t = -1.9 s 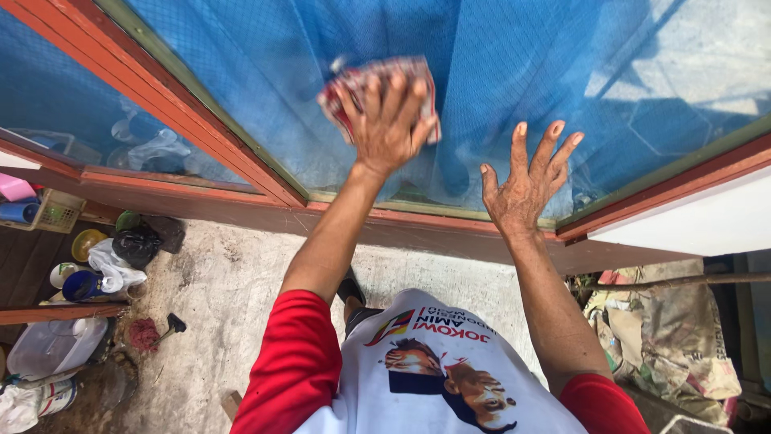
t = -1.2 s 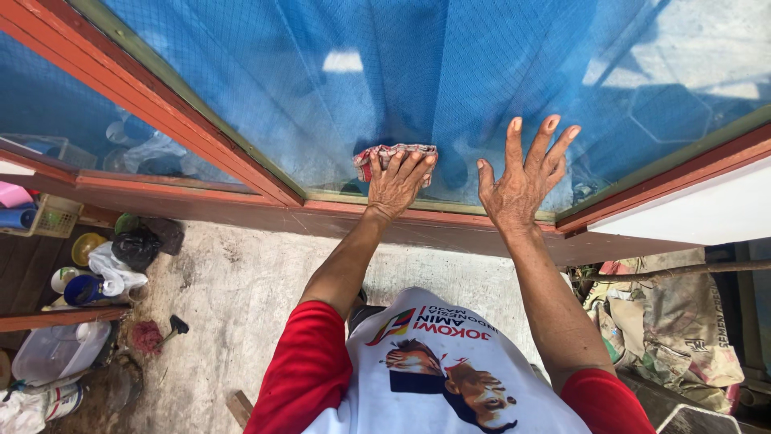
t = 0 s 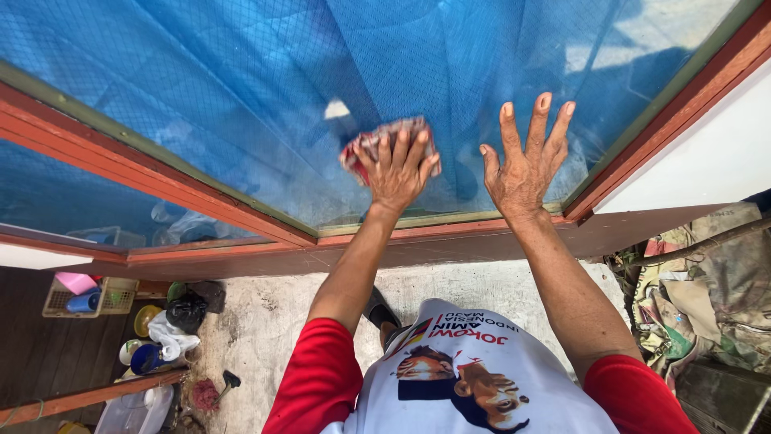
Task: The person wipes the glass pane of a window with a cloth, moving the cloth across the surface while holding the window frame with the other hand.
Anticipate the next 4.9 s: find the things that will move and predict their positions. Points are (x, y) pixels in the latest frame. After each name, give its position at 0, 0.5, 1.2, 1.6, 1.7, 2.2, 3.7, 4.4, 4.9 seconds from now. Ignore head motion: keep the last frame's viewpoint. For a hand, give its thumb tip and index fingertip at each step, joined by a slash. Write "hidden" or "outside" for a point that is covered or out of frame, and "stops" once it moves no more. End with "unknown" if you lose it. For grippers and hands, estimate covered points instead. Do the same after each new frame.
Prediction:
red and white checkered cloth: (389, 147) (398, 149) (405, 110) (420, 153) (419, 169) (424, 123) (499, 118) (518, 161) (580, 70)
left hand: (437, 159)/(424, 136) (445, 156)/(431, 135) (462, 124)/(445, 94) (462, 163)/(452, 141) (457, 179)/(452, 157) (470, 137)/(462, 107) (463, 169)/(451, 120) (450, 141)/(446, 117) (451, 141)/(445, 113)
right hand: (483, 147)/(502, 113) (482, 149)/(502, 110) (485, 149)/(504, 112) (495, 148)/(512, 112) (498, 148)/(512, 113) (518, 142)/(539, 107) (460, 145)/(495, 113) (482, 171)/(523, 152) (502, 95)/(596, 57)

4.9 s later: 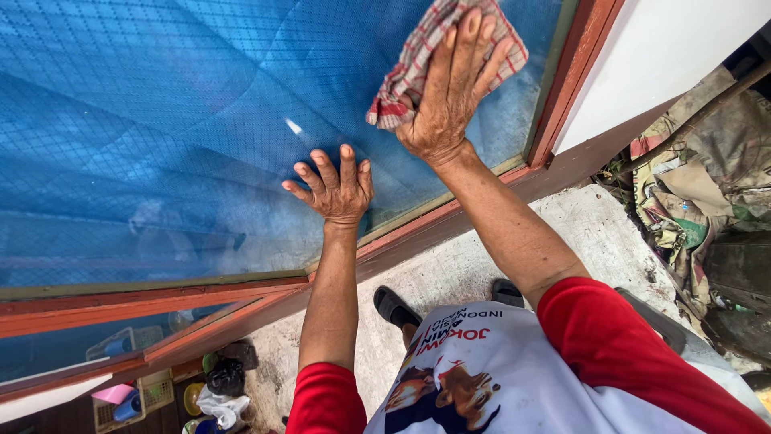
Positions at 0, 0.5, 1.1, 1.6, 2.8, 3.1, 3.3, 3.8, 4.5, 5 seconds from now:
red and white checkered cloth: (448, 60) (457, 80) (488, 82) (513, 74) (512, 107) (514, 112) (513, 120) (511, 115) (514, 99) (521, 88)
left hand: (366, 163)/(344, 144) (367, 164)/(345, 146) (368, 165)/(346, 144) (395, 158)/(376, 136) (398, 157)/(380, 135) stops
right hand: (386, 111)/(455, 44) (402, 126)/(471, 64) (444, 113)/(508, 60) (474, 95)/(540, 51) (487, 115)/(539, 88) (491, 123)/(536, 97) (489, 129)/(533, 107) (491, 118)/(538, 97) (496, 102)/(546, 71) (500, 92)/(553, 58)

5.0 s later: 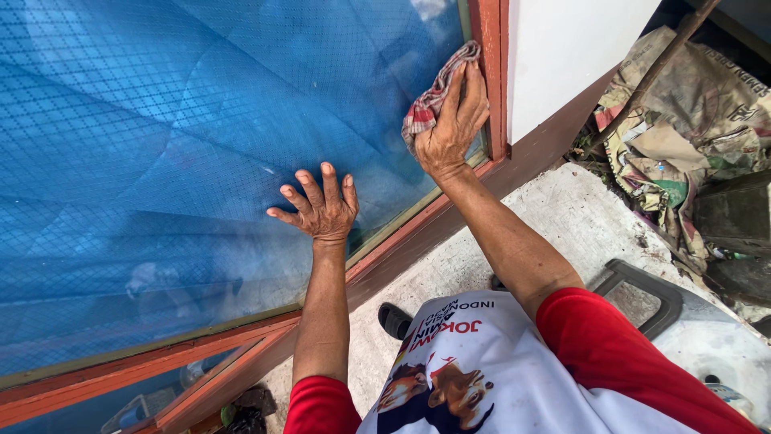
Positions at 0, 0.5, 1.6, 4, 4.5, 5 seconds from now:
red and white checkered cloth: (441, 94) (432, 73) (416, 51) hidden outside outside
left hand: (348, 178)/(324, 165) (348, 178)/(323, 164) (353, 173)/(325, 153) (248, 48)/outside (242, 52)/outside (234, 33)/outside
right hand: (425, 101)/(460, 62) (413, 79)/(453, 36) (405, 51)/outside unknown

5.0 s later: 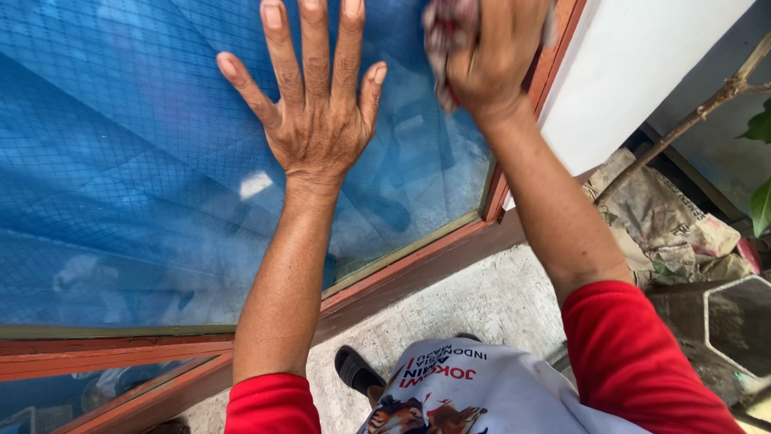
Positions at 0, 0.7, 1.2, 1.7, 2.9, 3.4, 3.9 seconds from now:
red and white checkered cloth: (464, 36) outside (490, 85) outside hidden outside outside
right hand: (462, 14)/outside outside (442, 87)/(497, 37) outside unknown

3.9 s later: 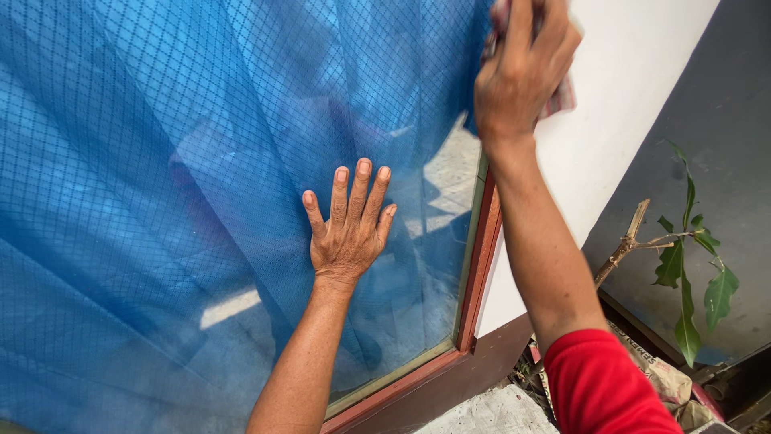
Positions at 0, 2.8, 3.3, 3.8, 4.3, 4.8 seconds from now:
red and white checkered cloth: (528, 58) (472, 232) (466, 216) (460, 201) (460, 240) (462, 214)
left hand: (395, 204)/(386, 170) (383, 215)/(375, 182) (388, 219)/(381, 182) (389, 216)/(383, 178) (396, 209)/(380, 175) (388, 218)/(381, 181)
right hand: (514, 48)/(517, 6) (479, 219)/(487, 200) unknown

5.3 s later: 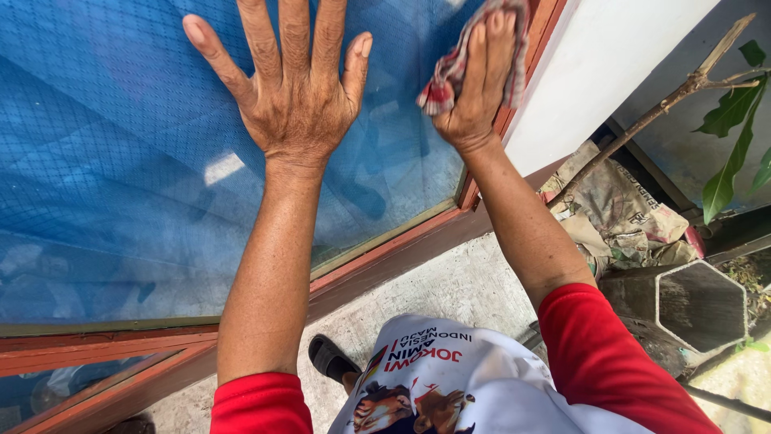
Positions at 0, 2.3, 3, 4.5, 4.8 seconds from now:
red and white checkered cloth: (475, 60) outside outside outside outside
left hand: (356, 50)/outside (357, 34)/outside (360, 29)/outside (350, 40)/outside (352, 37)/outside
right hand: (435, 81)/(481, 30) outside outside outside outside

